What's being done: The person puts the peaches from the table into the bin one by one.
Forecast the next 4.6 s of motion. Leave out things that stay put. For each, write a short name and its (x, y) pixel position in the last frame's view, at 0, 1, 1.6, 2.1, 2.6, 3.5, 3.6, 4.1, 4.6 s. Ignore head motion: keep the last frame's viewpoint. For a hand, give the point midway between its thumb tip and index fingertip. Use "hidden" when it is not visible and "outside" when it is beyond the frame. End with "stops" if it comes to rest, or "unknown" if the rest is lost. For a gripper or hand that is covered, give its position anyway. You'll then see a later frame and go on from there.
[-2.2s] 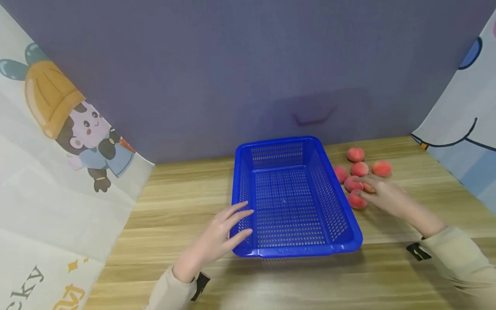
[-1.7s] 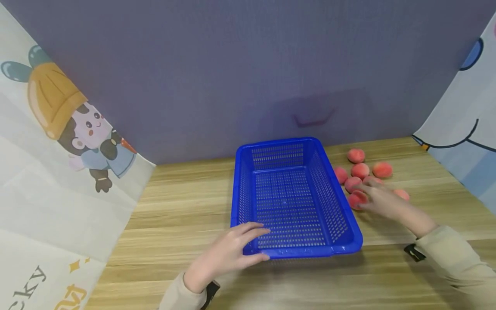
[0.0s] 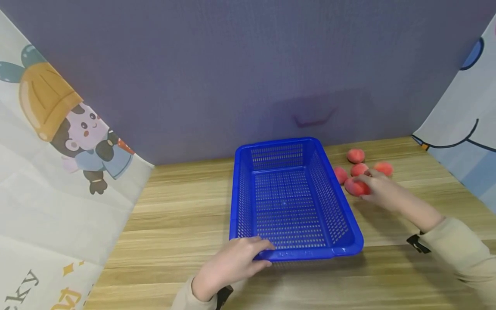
pink-red peach: (361, 187) (326, 146) (276, 149) (257, 158) (255, 163) (254, 169) stops
right hand: (360, 188) (326, 148) (276, 151) (256, 160) (255, 164) (254, 170) stops

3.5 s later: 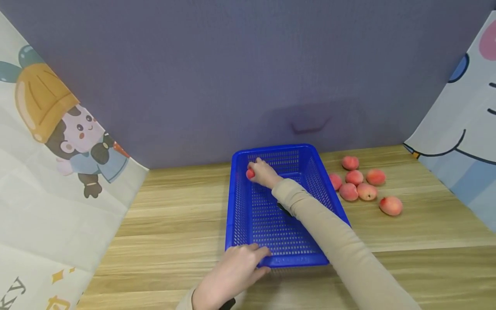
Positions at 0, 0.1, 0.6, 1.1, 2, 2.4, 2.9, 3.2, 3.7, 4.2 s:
right hand: (252, 174) (252, 174) (251, 176) (249, 177) (250, 179) (249, 178) (249, 176) (252, 175) (260, 178) (281, 169)

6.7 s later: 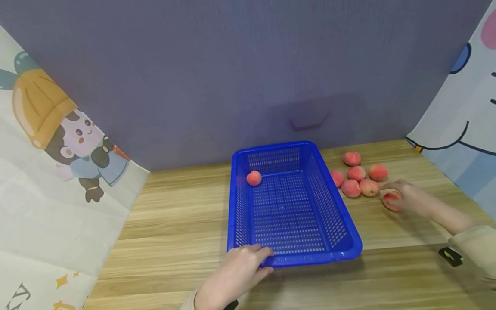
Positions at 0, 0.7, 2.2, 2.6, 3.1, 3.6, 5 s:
pale peach with red patch: (392, 201) (391, 201) (378, 182) (363, 168) (338, 158) (312, 157) (260, 171)
right hand: (388, 197) (390, 201) (373, 178) (365, 169) (339, 161) (313, 158) (260, 173)

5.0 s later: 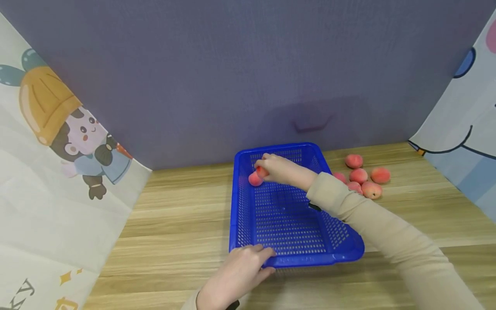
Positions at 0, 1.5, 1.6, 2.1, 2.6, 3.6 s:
pale peach with red patch: (263, 171) (253, 189) (253, 189) (252, 193) stops
right hand: (262, 174) (251, 192) (252, 193) (251, 194) stops

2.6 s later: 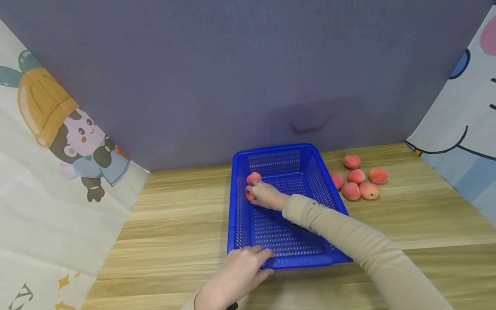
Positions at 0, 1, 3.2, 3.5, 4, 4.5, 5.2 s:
orange-pink peach: (370, 191) (370, 191) (370, 191) (366, 190) (368, 191) (370, 183) (362, 170)
right hand: (250, 197) (251, 198) (368, 178) (365, 180) (367, 180) (368, 185) (366, 172)

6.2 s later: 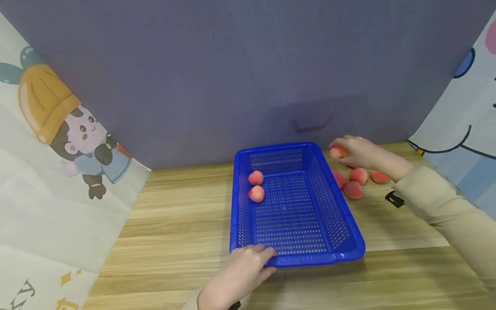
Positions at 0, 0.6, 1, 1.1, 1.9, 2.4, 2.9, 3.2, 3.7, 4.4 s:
orange-pink peach: (338, 152) (311, 155) (293, 159) (289, 161) (270, 177) (262, 188) (259, 200) (257, 206) (256, 212) (255, 216)
right hand: (337, 155) (311, 156) (293, 161) (290, 162) (271, 180) (262, 190) (258, 201) (257, 207) (256, 215) (256, 218)

